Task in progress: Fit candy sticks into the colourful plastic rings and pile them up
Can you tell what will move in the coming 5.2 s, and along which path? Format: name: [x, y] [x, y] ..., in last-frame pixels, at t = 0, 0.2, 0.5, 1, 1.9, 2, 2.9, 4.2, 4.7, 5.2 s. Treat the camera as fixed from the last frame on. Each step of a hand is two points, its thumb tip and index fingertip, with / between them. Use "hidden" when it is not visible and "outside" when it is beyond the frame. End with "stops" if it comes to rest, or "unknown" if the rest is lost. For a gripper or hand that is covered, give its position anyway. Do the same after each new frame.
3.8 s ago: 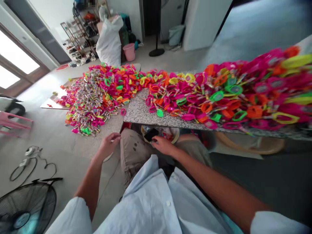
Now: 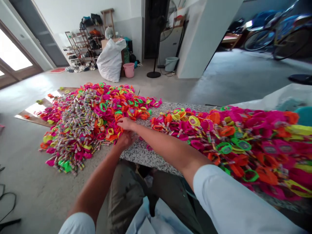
pink plastic ring: hidden hidden hidden hidden [121, 154] [122, 155] [132, 170] [138, 182] [134, 183] [136, 185]
wrapped candy stick: hidden hidden hidden hidden [124, 165] [126, 170] [139, 179] [145, 180] [146, 182] [148, 188]
left hand: [137, 137]/[137, 131] [132, 135]/[132, 130] [116, 128]/[117, 127] [100, 153]/[102, 147] [115, 161]/[116, 155] unknown
right hand: [118, 124]/[118, 125] [122, 121]/[122, 123] [132, 134]/[132, 136] [116, 153]/[113, 151] [125, 163]/[124, 162] [126, 168]/[125, 167] [139, 186]/[132, 182] [148, 183]/[146, 177] [146, 186]/[143, 180] [149, 189]/[145, 189]

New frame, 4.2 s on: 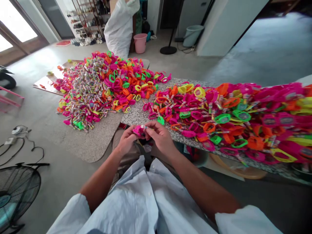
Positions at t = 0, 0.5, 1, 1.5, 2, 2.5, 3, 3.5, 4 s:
pink plastic ring: [138, 131] [135, 131] [137, 133] [138, 134] [139, 134] [139, 135] [139, 138] [140, 138] [143, 139]
wrapped candy stick: [144, 127] [145, 130] [146, 132] [146, 134] [147, 135] [147, 136] [147, 137] stops
left hand: [140, 136]/[141, 132] [141, 132]/[140, 130] [141, 136]/[141, 130] [144, 139]/[142, 133] [143, 138]/[142, 133] [144, 139]/[142, 134] [146, 140]/[140, 139] [146, 141]/[140, 139] [147, 141]/[145, 137]
right hand: [146, 128]/[145, 127] [144, 131]/[143, 129] [147, 133]/[143, 132] [149, 136]/[145, 136] [150, 137]/[145, 136] [150, 137]/[145, 137] [149, 138]/[146, 137] [150, 139]/[147, 137] [153, 143]/[148, 139]

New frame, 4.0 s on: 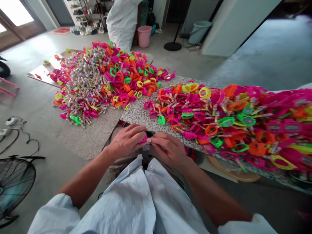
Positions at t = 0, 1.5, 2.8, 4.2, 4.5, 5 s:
pink plastic ring: [143, 140] [141, 141] [146, 105] hidden hidden hidden
orange plastic ring: hidden hidden hidden [100, 123] [117, 125] [138, 130]
wrapped candy stick: hidden hidden hidden [110, 114] [122, 122] [143, 125]
left hand: [147, 142]/[146, 138] [147, 143]/[142, 141] [119, 108]/[119, 101] [101, 127]/[103, 123] [120, 131]/[122, 128] [141, 137]/[140, 129]
right hand: [154, 145]/[150, 141] [153, 143]/[150, 139] [155, 99]/[154, 100] [107, 110]/[109, 112] [121, 124]/[125, 121] [142, 125]/[142, 122]

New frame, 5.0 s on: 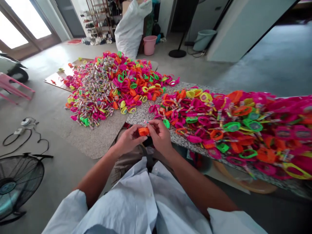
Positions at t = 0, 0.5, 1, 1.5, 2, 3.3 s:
wrapped candy stick: [149, 127] [149, 129] [151, 131] [152, 133] [149, 134] [150, 132]
left hand: [146, 138]/[145, 131] [147, 133]/[141, 134] [143, 133]/[144, 132] [143, 134]/[144, 134] [148, 136]/[141, 138] [149, 134]/[141, 137]
right hand: [147, 127]/[147, 124] [152, 128]/[151, 126] [148, 132]/[148, 131] [147, 133]/[147, 133] [150, 132]/[150, 132] [152, 130]/[151, 130]

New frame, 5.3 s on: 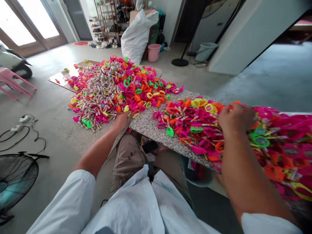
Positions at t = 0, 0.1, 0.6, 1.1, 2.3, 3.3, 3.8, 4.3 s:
yellow plastic ring: [129, 116] [128, 116] [117, 127] [112, 132] [130, 129] [136, 126] [140, 126] [141, 126]
left hand: [130, 118]/[129, 113] [128, 118]/[128, 113] [120, 129]/[117, 131] [115, 134]/[113, 135] [124, 123]/[131, 127] [138, 129]/[139, 126] [142, 131]/[141, 125] [143, 134]/[141, 125]

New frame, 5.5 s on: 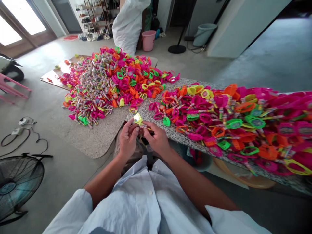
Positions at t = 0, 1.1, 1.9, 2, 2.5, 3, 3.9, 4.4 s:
yellow plastic ring: [138, 119] [142, 138] [148, 141] [149, 141] [152, 143] [147, 139] [141, 136] [146, 138]
wrapped candy stick: [146, 128] [144, 135] hidden hidden hidden [152, 144] [155, 135] [155, 140]
left hand: [138, 128]/[133, 119] [132, 138]/[134, 134] [122, 131]/[123, 129] [122, 131]/[123, 130] [123, 134]/[125, 134] [149, 146]/[149, 135] [145, 141]/[147, 138] [145, 143]/[147, 145]
right hand: [144, 129]/[141, 123] [143, 133]/[141, 132] [156, 145]/[159, 142] unknown

